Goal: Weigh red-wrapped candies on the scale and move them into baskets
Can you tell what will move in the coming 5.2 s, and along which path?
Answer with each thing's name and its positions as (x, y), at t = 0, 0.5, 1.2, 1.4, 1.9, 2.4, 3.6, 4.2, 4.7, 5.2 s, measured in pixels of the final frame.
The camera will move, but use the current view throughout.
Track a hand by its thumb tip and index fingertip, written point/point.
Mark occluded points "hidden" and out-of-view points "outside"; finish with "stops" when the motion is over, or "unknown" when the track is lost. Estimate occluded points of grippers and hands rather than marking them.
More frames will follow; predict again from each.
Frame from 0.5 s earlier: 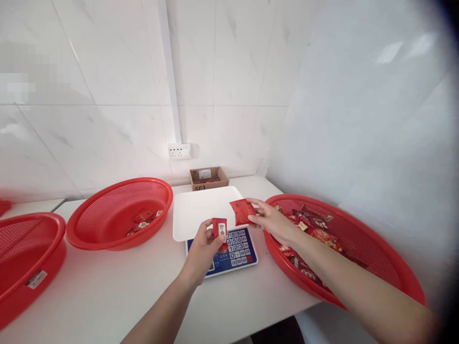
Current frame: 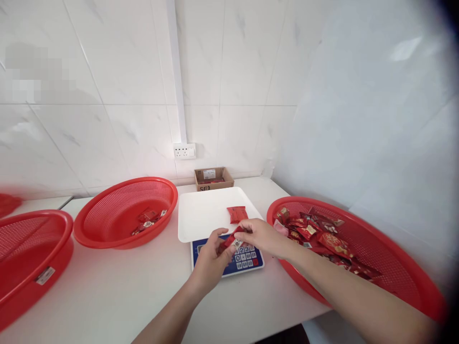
red candy with white label: (233, 240) (216, 208) stops
orange-red candy packet: hidden hidden hidden hidden (330, 241) (253, 205) hidden hidden hidden hidden
left hand: (233, 246)/(229, 232) (209, 247)/(207, 235) (216, 260)/(216, 252) (216, 260)/(217, 253) (217, 261)/(220, 253) (214, 261)/(221, 256) stops
right hand: (234, 234)/(237, 238) (280, 222)/(273, 208) (337, 237)/(330, 234) (329, 237)/(326, 227) (337, 243)/(339, 245) (262, 206)/(258, 204) (334, 251)/(317, 245) (298, 235)/(287, 230) (309, 234)/(308, 236) (249, 203)/(247, 205)

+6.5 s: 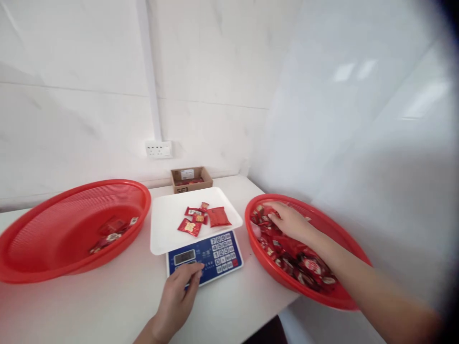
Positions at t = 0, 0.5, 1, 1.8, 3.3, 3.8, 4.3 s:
shiny red wrapped candy: hidden hidden hidden hidden (219, 305) (218, 299) (214, 294)
left hand: (199, 274)/(204, 268) (203, 275)/(205, 268) (202, 275)/(204, 268) (202, 275)/(204, 268) (220, 301)/(219, 314) (223, 306)/(219, 309) (223, 308)/(219, 310)
right hand: (271, 215)/(262, 206) (298, 251)/(283, 234) (302, 243)/(296, 231) (301, 241)/(299, 241) (221, 296)/(229, 316) unknown

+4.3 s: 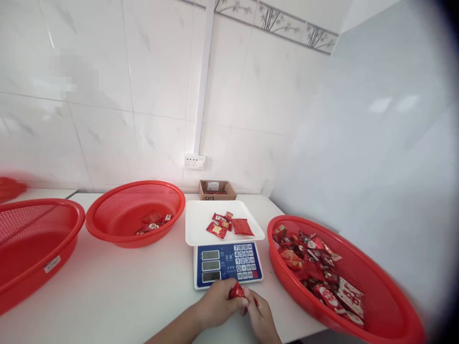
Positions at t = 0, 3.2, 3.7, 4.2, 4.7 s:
red candy with yellow label: (217, 229) (217, 229) (217, 229) (216, 227) (135, 227)
red plastic basket with sticker: (30, 247) hidden (121, 233) stops

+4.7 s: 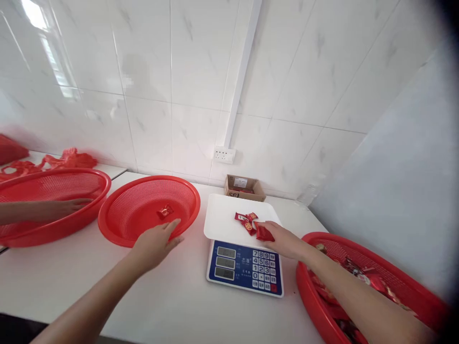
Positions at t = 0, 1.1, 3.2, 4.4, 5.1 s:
large plain red packet: (263, 232) (148, 215) stops
small red and gold candy: (252, 216) (243, 217) (168, 211) stops
bunch of red candies: hidden hidden hidden (390, 273) (245, 218)
left hand: (180, 233)/(179, 218) (170, 242)/(170, 233) unknown
right hand: (265, 241)/(255, 223) (240, 219)/(239, 216) (371, 291)/(354, 276) (378, 270)/(369, 261) (261, 204)/(259, 194)

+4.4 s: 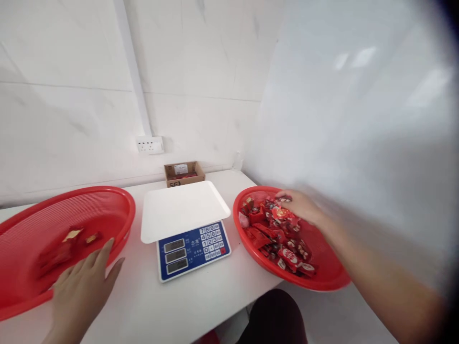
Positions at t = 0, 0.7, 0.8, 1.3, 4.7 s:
bunch of red candies: (283, 202) (184, 207) (186, 209) (180, 212) (186, 210)
right hand: (277, 202)/(273, 199) (194, 187)/(191, 178) (199, 191)/(194, 182) (187, 216)/(181, 206) (274, 196)/(271, 195)

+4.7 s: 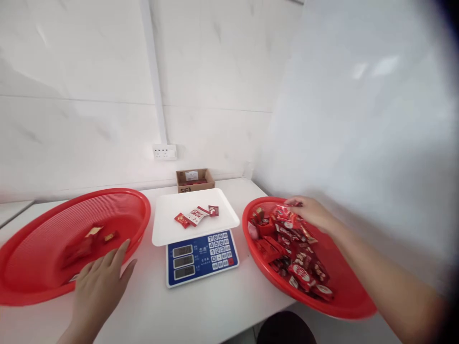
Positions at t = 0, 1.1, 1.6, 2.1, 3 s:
small bright red candy packet: (292, 204) (203, 201) stops
long red candy packet: hidden hidden hidden (302, 215) (207, 220)
right hand: (287, 208)/(284, 207) (282, 229)/(275, 224) (301, 242)/(299, 239) (296, 222)/(292, 217) (245, 265)/(238, 251)

